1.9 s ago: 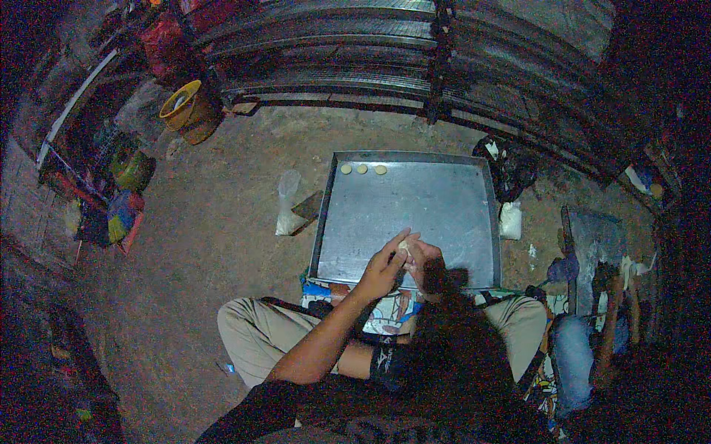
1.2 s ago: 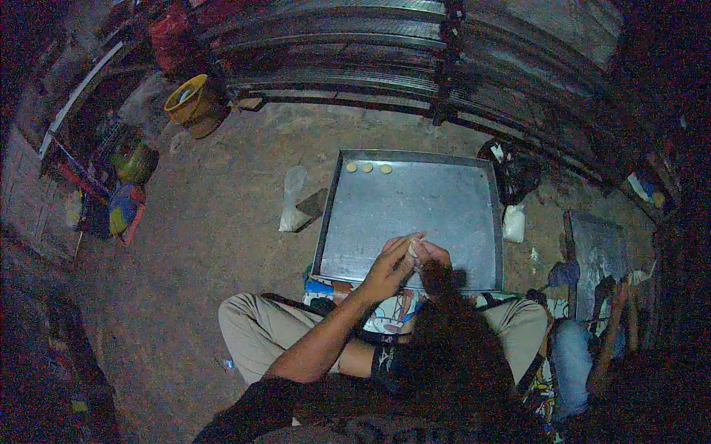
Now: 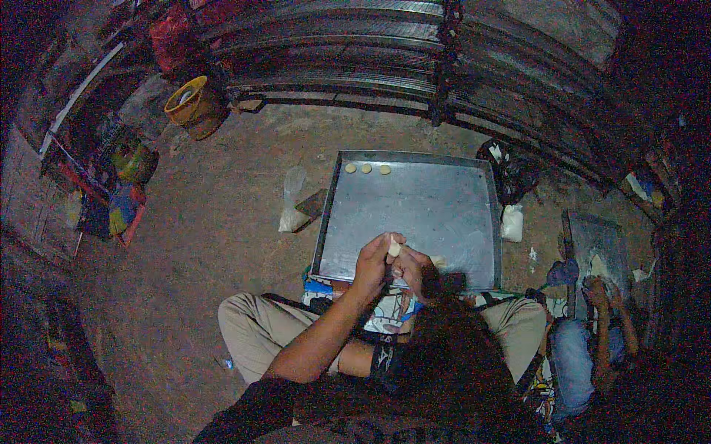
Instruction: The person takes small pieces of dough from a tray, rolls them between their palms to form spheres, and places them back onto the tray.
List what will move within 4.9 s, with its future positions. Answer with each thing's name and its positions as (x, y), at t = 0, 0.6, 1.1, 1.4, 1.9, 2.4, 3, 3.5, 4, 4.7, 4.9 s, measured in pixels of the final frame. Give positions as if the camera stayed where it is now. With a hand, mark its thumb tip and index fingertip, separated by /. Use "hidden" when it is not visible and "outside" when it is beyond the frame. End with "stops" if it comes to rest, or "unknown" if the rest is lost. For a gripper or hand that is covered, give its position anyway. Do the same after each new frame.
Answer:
small pale dough piece: (394, 249) (409, 249) (410, 244) (405, 246) (406, 248) (409, 247) (396, 246) (411, 238) (402, 240) stops
left hand: (388, 237)/(404, 241) (408, 246)/(413, 238) (406, 247)/(413, 236) (401, 245)/(412, 239) (410, 252)/(412, 241) (405, 244)/(422, 239) (389, 237)/(402, 239) (406, 243)/(410, 233) (403, 245)/(403, 239) (396, 239)/(404, 236) (396, 242)/(402, 242)
right hand: (399, 255)/(388, 259) (415, 241)/(404, 245) (416, 244)/(405, 244) (411, 250)/(401, 251) (415, 247)/(405, 254) (411, 250)/(406, 251) (405, 247)/(394, 251) (412, 243)/(415, 231) (411, 245)/(412, 236) (406, 248)/(406, 236) (405, 247)/(405, 237)

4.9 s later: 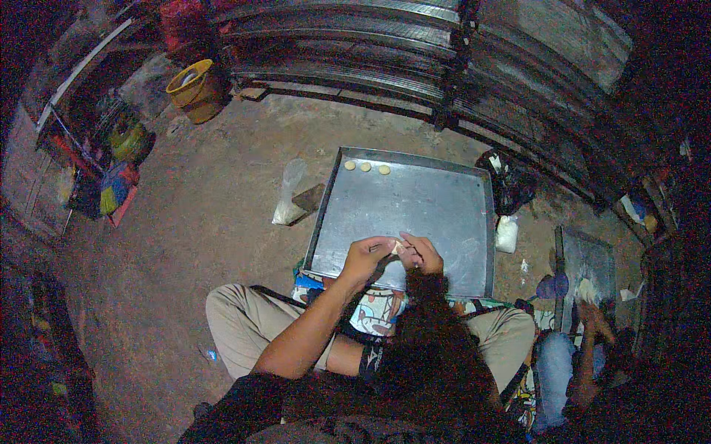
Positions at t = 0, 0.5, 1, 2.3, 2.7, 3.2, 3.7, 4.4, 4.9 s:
left hand: (391, 244)/(396, 244) (397, 246)/(398, 243) (392, 244)/(388, 236) (387, 237)/(390, 234) (403, 251)/(404, 235) (365, 228)/(401, 229) (347, 213)/(387, 216) (315, 216)/(358, 195) (321, 215)/(371, 197)
right hand: (399, 250)/(400, 239) (404, 251)/(406, 246) (394, 253)/(398, 234) (404, 240)/(404, 223) (408, 245)/(401, 244) (403, 238)/(411, 222) (360, 222)/(375, 190) (341, 223)/(354, 188) (345, 218)/(348, 185)

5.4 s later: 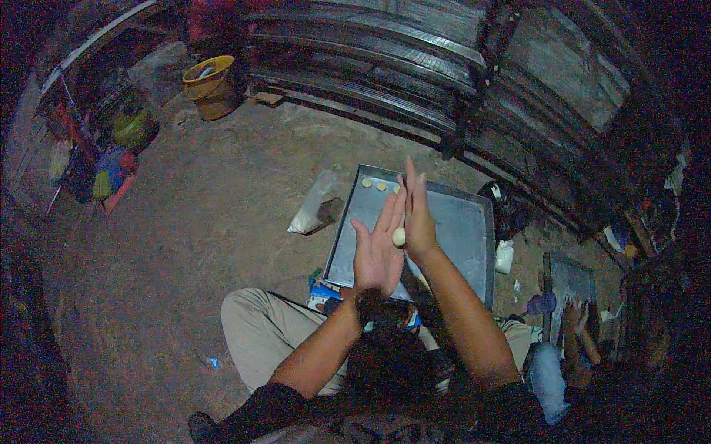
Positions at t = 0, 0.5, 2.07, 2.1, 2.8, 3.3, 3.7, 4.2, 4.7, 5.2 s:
small pale dough piece: (399, 236) hidden (412, 278) (405, 282) hidden hidden hidden hidden hidden hidden
left hand: (347, 218)/(394, 194) (348, 231)/(382, 201) (395, 249)/(406, 225) (388, 245)/(400, 224) (382, 249)/(387, 229) (383, 249)/(412, 239) (394, 253)/(408, 238) (376, 240)/(406, 231) (375, 231)/(417, 224) (381, 234)/(421, 229)
right hand: (414, 180)/(404, 161) (365, 246)/(368, 204) (436, 241)/(423, 216) (437, 239)/(424, 215) (419, 250)/(406, 232) (406, 251)/(409, 230) (382, 263)/(376, 235) (396, 240)/(403, 219) (392, 232)/(403, 208) (405, 225)/(405, 213)

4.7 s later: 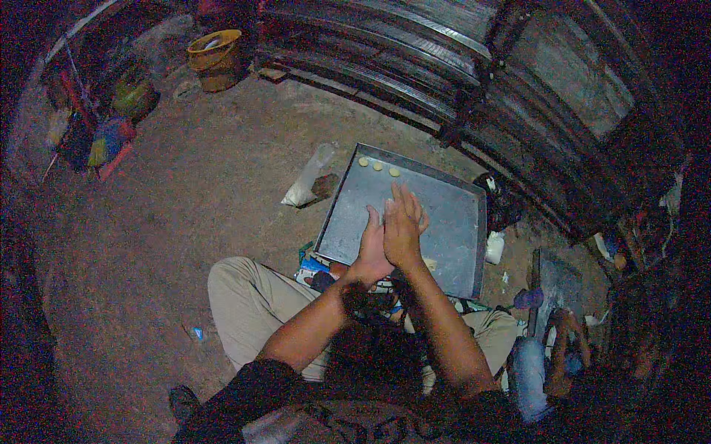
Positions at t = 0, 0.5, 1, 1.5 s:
right hand: (387, 208)/(399, 186) (400, 202)/(401, 191) (409, 205)/(409, 192) (420, 196)/(424, 183)

